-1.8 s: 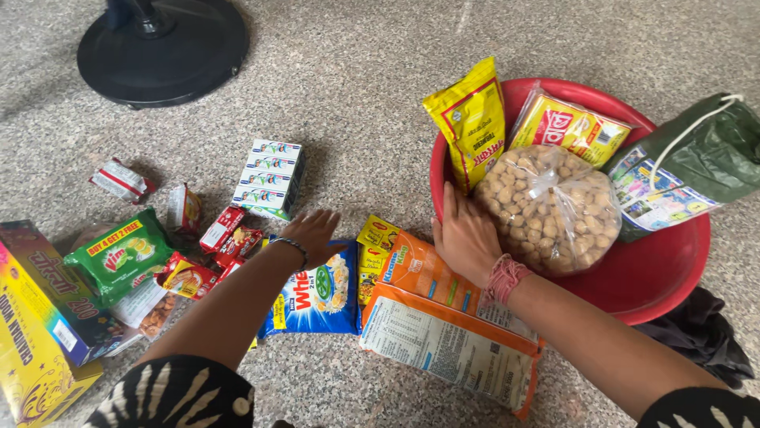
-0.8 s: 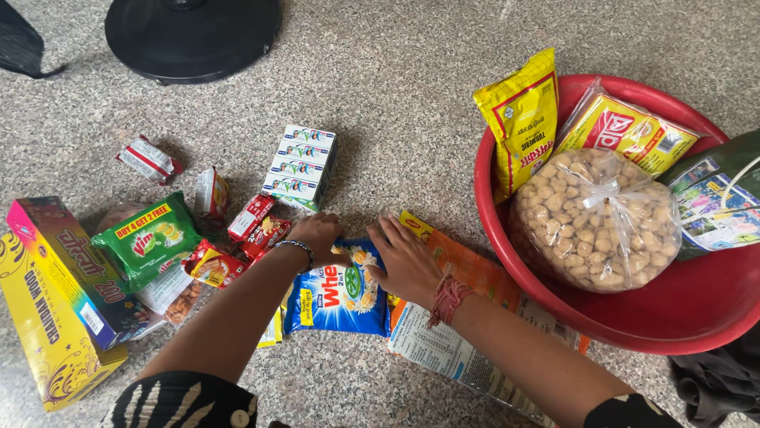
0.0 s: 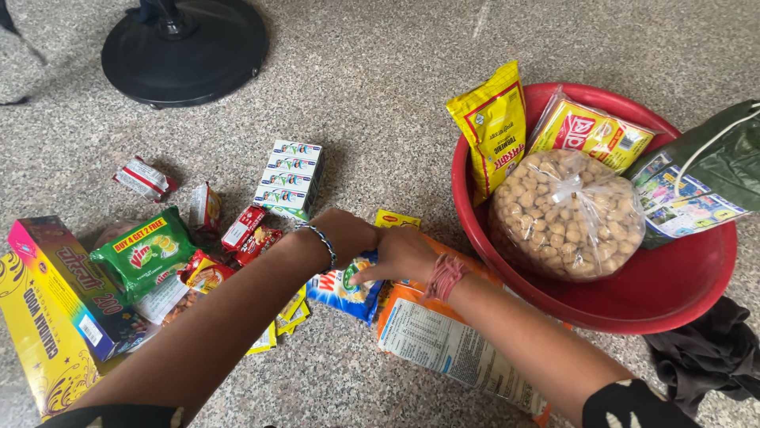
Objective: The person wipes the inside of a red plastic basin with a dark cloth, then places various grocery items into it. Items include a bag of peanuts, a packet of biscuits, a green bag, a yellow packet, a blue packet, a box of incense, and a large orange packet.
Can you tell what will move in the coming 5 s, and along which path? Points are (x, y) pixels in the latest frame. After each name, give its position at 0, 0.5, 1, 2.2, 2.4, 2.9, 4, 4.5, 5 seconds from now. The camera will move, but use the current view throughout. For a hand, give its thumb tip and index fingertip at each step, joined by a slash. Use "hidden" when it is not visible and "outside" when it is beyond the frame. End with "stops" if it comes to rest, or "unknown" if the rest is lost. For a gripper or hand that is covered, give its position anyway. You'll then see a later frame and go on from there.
blue Wheel detergent packet: (347, 285) (365, 282) (410, 186) (483, 188) (494, 191) (466, 188) (432, 204) (451, 194) (444, 224)
left hand: (349, 254)/(368, 247) (385, 243)/(400, 236) (382, 179)/(332, 125) (493, 183)/(484, 172) (504, 184)/(498, 173) (466, 177)/(466, 170) (410, 149)/(455, 177) (424, 145)/(446, 171) (404, 159)/(398, 177)
right hand: (356, 288)/(372, 254) (371, 271)/(371, 236) (416, 206)/(415, 180) (518, 152)/(500, 152) (545, 135)/(514, 148) (568, 98)/(527, 121) (483, 153)/(475, 128) (504, 171)/(462, 173) (468, 232)/(453, 201)

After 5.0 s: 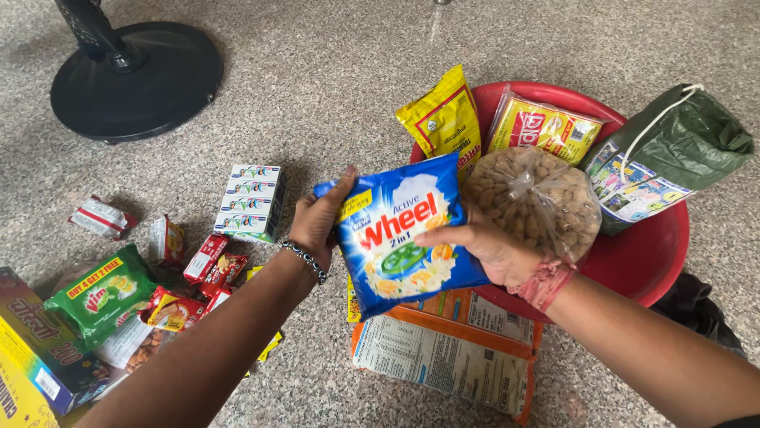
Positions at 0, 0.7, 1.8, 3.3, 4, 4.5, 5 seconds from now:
blue Wheel detergent packet: (401, 234) (409, 253) (414, 238) (510, 103) (505, 97) (513, 108) (514, 112)
left hand: (353, 175)/(353, 192) (396, 210)/(388, 193) (298, 189)/(355, 212) (482, 124)/(467, 82) (510, 131)/(501, 90) (503, 158)/(493, 130) (470, 167)/(469, 137)
right hand: (418, 242)/(404, 211) (418, 260)/(404, 229) (430, 249)/(417, 212) (536, 110)/(553, 80) (515, 107)/(523, 76) (518, 140)/(528, 113) (516, 148)/(528, 128)

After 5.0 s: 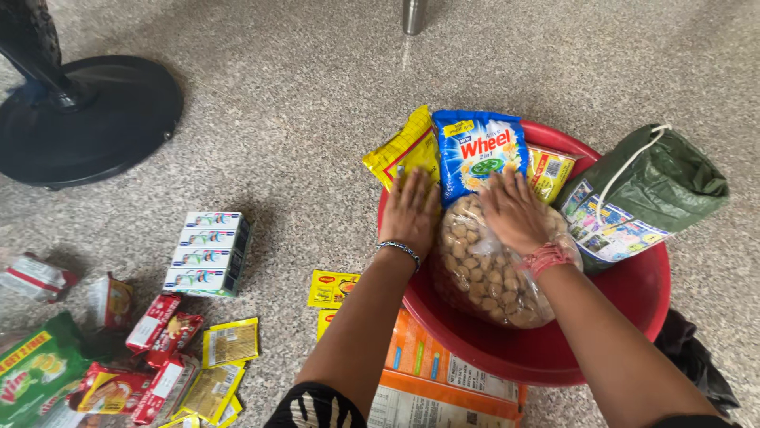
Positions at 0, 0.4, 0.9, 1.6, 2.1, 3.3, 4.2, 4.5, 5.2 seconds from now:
left hand: (438, 212)/(436, 180) (426, 214)/(424, 178) (423, 220)/(424, 179) (424, 245)/(418, 221) (363, 299)/(361, 256) (262, 323)/(253, 285) (221, 291)/(228, 264) (213, 282)/(182, 250) outside
right hand: (484, 191)/(497, 168) (431, 206)/(454, 163) (455, 190)/(491, 169) (463, 199)/(483, 179) (444, 222)/(455, 198) (337, 330)/(327, 295) (345, 297)/(348, 265) (346, 300)/(350, 268) (349, 305)/(352, 273)

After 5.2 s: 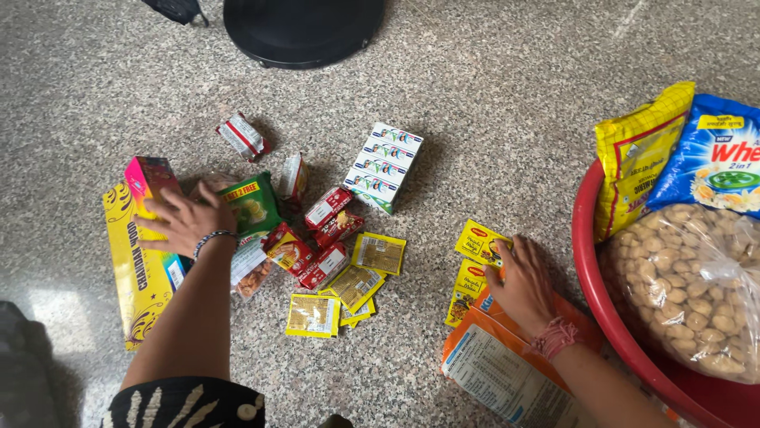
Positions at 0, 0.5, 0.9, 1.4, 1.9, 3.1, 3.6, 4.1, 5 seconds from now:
multicoloured incense box: (158, 208) (162, 211) (201, 156) (394, 165) (599, 169) outside outside outside outside
left hand: (202, 184)/(160, 188) (188, 218)/(143, 221) (218, 166)/(207, 145) (390, 185)/(426, 154) (562, 251)/(616, 244) (662, 328)/(698, 286) (658, 320)/(684, 285) (660, 321)/(682, 288) (637, 316)/(674, 279)
right hand: (488, 267)/(502, 238) (487, 266)/(499, 237) (481, 262)/(494, 229) (520, 199)/(538, 167) (578, 266)/(622, 205) outside outside outside outside

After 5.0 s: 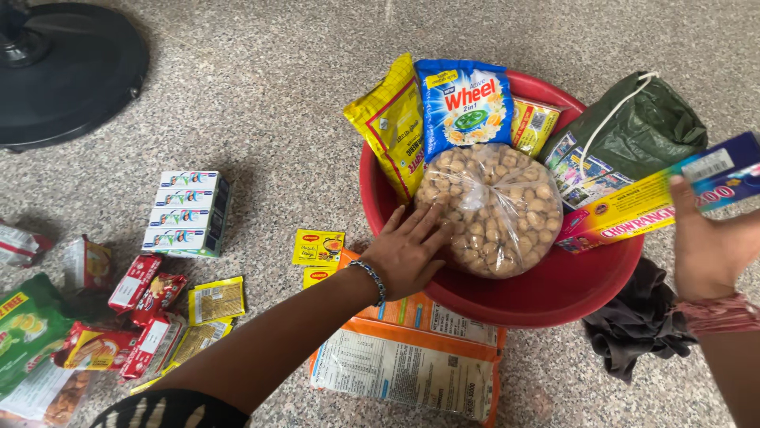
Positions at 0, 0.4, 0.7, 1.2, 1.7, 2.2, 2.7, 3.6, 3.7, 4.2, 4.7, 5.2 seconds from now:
multicoloured incense box: (659, 196) (636, 212) stops
yellow Chandan Wood box: outside outside outside outside outside outside outside outside outside (71, 138) (347, 108) (446, 111)
left hand: (440, 265)/(453, 223) (416, 264)/(429, 215) (378, 255)/(387, 207) (277, 235)/(262, 189) (69, 247)/outside outside outside outside outside (97, 176)/(110, 175) (364, 150)/(340, 157) (408, 167)/(387, 141)
right hand: (677, 193)/(729, 180) (640, 190)/(717, 155) (524, 204)/(562, 157) (348, 247)/(346, 196) (243, 282)/(227, 233) (253, 270)/(252, 222) (253, 277)/(245, 232) (280, 273)/(272, 230) (287, 270)/(278, 228) (318, 247)/(322, 203) (414, 148)/(402, 149) (454, 127)/(432, 120)

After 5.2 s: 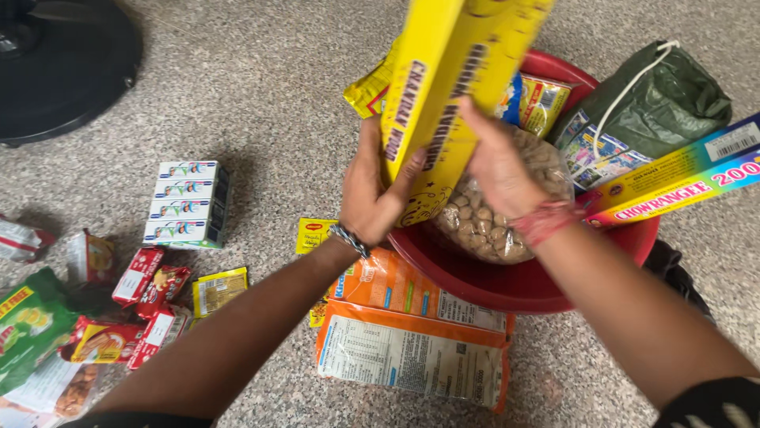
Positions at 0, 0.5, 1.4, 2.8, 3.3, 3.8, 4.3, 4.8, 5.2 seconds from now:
yellow Chandan Wood box: (457, 89) (673, 142) (747, 136) (695, 176) (687, 206) (661, 216) stops
red plastic basin: (520, 184) (495, 182) (518, 167) (518, 176) (529, 181) (520, 187) stops
left hand: (419, 150)/(396, 124) (396, 128)/(359, 94) (445, 217)/(416, 216) (426, 209)/(399, 189) (420, 193)/(394, 170) (395, 220)/(380, 213) (329, 225)/(323, 224) (244, 243)/(243, 245) (236, 261)/(234, 260)
right hand: (465, 107)/(441, 101) (691, 149)/(696, 121) outside (663, 185)/(667, 189) (646, 219)/(649, 213) (570, 270)/(597, 263) (460, 268)/(487, 221) (345, 256)/(359, 193) (354, 279)/(354, 227)

